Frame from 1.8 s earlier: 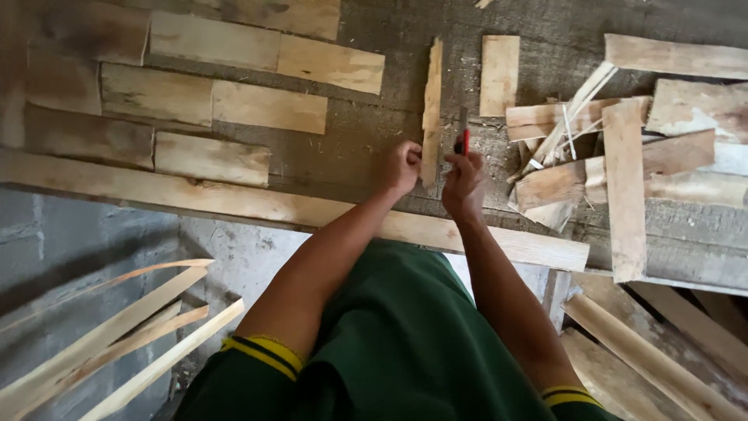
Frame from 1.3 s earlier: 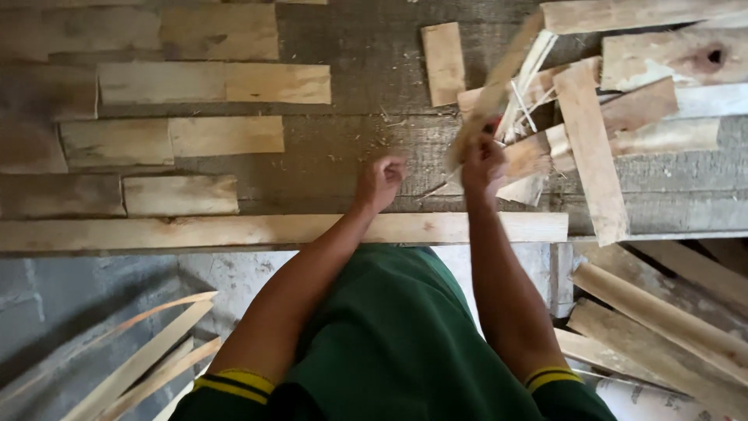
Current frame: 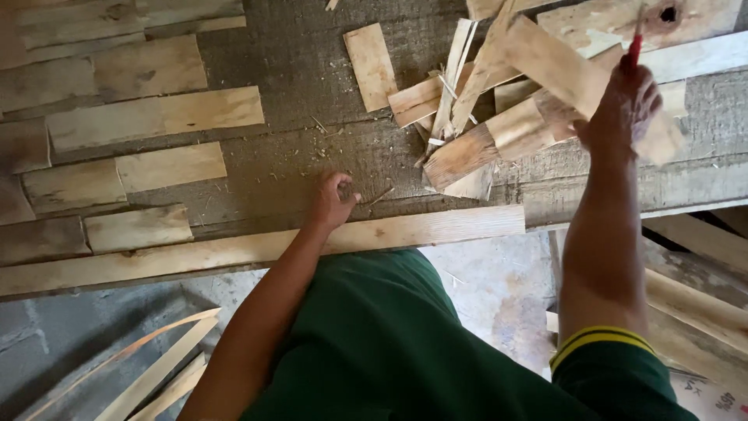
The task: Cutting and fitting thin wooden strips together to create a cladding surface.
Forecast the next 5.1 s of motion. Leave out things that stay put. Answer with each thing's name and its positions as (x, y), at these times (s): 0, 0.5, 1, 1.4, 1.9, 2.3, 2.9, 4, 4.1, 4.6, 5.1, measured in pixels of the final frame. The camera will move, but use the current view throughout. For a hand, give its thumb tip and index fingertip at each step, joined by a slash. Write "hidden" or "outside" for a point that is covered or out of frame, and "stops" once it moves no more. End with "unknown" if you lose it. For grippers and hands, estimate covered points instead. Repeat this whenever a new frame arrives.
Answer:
red utility knife: (633, 50) (519, 97) (541, 36) (532, 40) (608, 124) (594, 117) (618, 119) (559, 25) (574, 28) hidden hidden
wide tan wood slat: (590, 89) (593, 33) (593, 33) (593, 33) (593, 33) (593, 33) (593, 33) (595, 46) (619, 67) (567, 70) (395, 114)
reddish-brown wood slat: (526, 126) (526, 115) (524, 103) (525, 104) (538, 121) (529, 118) (540, 120) stops
long pale wood slat: (657, 103) (657, 103) (623, 82) (614, 79) (601, 112) (596, 116) (591, 124) (585, 130) stops
left hand: (359, 198)/(349, 182) (360, 197)/(350, 179) (361, 199)/(350, 182) (360, 198)/(350, 180) (359, 197)/(348, 181) (360, 199)/(348, 183) (357, 202)/(346, 186) (357, 204)/(344, 189) (356, 204)/(345, 189) (357, 197)/(345, 183) (392, 204)/(363, 159)
right hand: (558, 134)/(595, 70) (539, 134)/(522, 115) (550, 50)/(542, 51) (529, 73)/(527, 66) (571, 127)/(594, 120) (546, 122)/(574, 111) (580, 116)/(612, 107) (577, 54)/(572, 52) (590, 57)/(586, 53) (605, 59)/(596, 68) (440, 85)/(434, 89)

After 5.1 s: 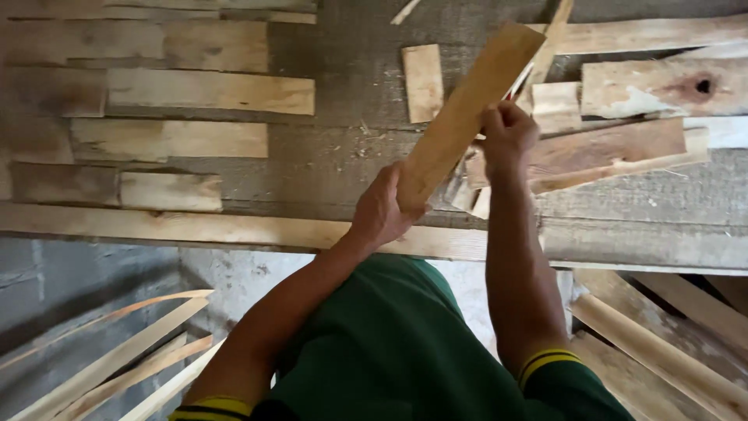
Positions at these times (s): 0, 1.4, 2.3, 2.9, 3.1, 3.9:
red utility knife: hidden (391, 88) (394, 119) (378, 127) (379, 124) (365, 92)
wide tan wood slat: (467, 117) (321, 130) (336, 115) (329, 112) (329, 111) (308, 111)
left hand: (426, 207)/(405, 161) (345, 196)/(344, 179) (368, 181)/(367, 176) (359, 182)/(358, 175) (355, 180)/(355, 174) (346, 184)/(340, 166)
right hand: (488, 107)/(481, 109) (381, 113)/(382, 107) (387, 145)/(384, 139) (375, 149)/(376, 146) (376, 147)/(376, 145) (380, 119)/(362, 78)

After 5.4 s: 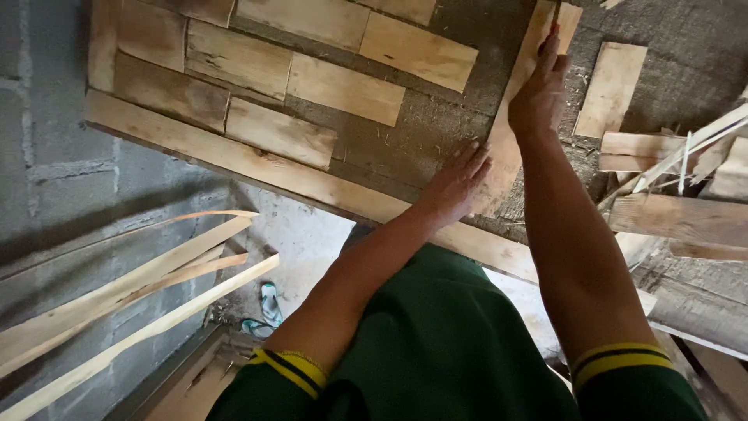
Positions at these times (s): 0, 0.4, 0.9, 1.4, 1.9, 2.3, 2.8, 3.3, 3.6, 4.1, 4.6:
red utility knife: (553, 29) (562, 34) (556, 35) (559, 30) (562, 31) (554, 39) (550, 48) (551, 49) (550, 50) (545, 61) (541, 72)
left hand: (473, 200)/(490, 158) (472, 208)/(493, 160) (472, 209)/(495, 160) (474, 203)/(494, 160) (474, 212)/(492, 163) (469, 193)/(494, 156) (469, 189)/(493, 155) (470, 196)/(495, 154) (471, 185)/(494, 153) (468, 185)/(495, 153) (471, 190)/(496, 154)
right hand: (532, 90)/(560, 25) (536, 94)/(569, 36) (532, 99)/(568, 42) (536, 81)/(559, 33) (540, 81)/(563, 32) (541, 85)/(561, 30) (539, 87)/(553, 41) (542, 92)/(556, 41) (537, 92)/(556, 42) (534, 94)/(551, 55) (527, 113)/(538, 77)

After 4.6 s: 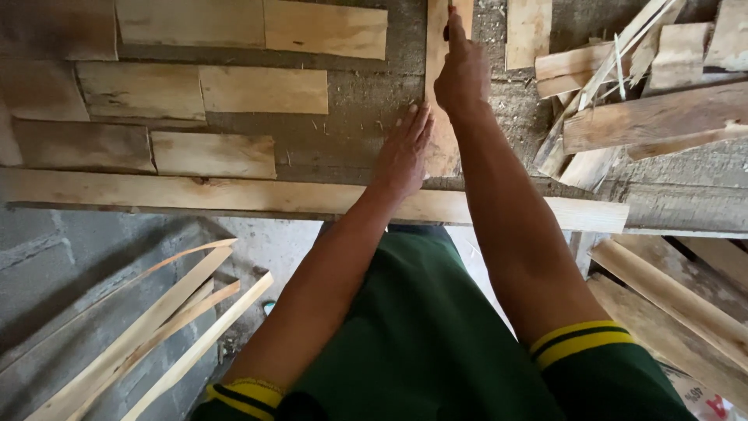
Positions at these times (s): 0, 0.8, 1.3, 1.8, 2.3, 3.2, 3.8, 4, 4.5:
red utility knife: (451, 14) (451, 38) (446, 58) (445, 77) (443, 95) (442, 124) (438, 148) (438, 154) (438, 176)
right hand: (452, 61)/(450, 21) (454, 85)/(452, 43) (447, 104)/(451, 60) (447, 120)/(453, 74) (441, 135)/(446, 86) (440, 165)/(450, 120) (442, 193)/(443, 148) (439, 193)/(444, 156) (438, 215)/(444, 176)

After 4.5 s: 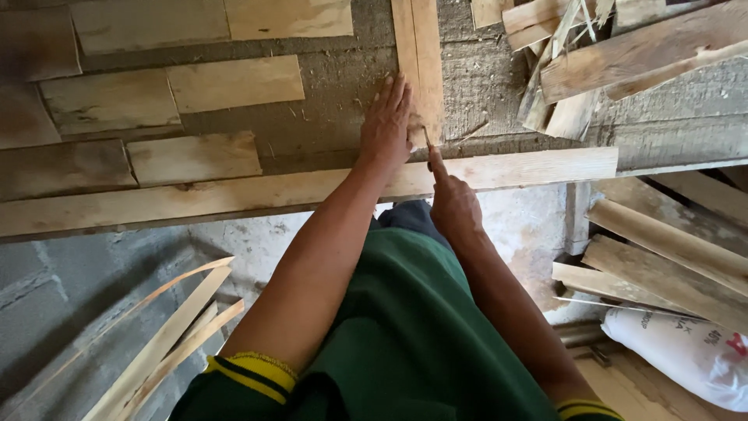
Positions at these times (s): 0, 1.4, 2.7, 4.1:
red utility knife: (430, 149) (476, 53) (524, 45) (519, 72)
narrow tan wood strip: hidden (407, 29) (366, 97) (375, 107)
left hand: (408, 140)/(407, 80) (408, 98)/(397, 81) (357, 89)/(335, 104) (395, 119)/(395, 106)
right hand: (436, 189)/(436, 148) (453, 88)/(492, 68) (491, 68)/(501, 60) (509, 87)/(519, 73)

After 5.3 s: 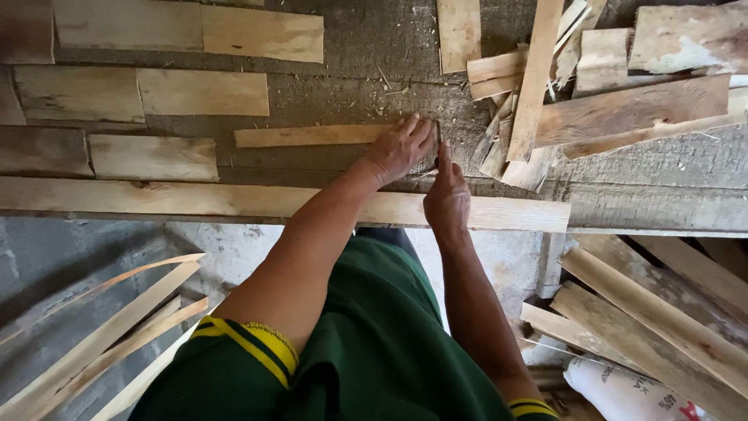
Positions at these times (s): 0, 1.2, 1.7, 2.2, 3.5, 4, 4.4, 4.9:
red utility knife: (441, 143) (446, 143) (443, 146) (461, 168) (433, 116) (411, 129) stops
narrow tan wood strip: (335, 134) (338, 139) (336, 136) (331, 132) (260, 92) (179, 95) (144, 76) (158, 74)
left hand: (423, 147)/(431, 126) (417, 153)/(420, 146) (418, 153)/(418, 150) (416, 141)/(430, 126) (277, 113)/(269, 111) (226, 109)/(223, 109) (100, 105)/(67, 82) (112, 105)/(88, 79)
right hand: (442, 185)/(449, 140) (447, 172)/(451, 143) (445, 178)/(446, 148) (462, 193)/(466, 164) (419, 143)/(434, 108) (236, 119)/(230, 100) (208, 78)/(204, 68) (219, 76)/(217, 63)

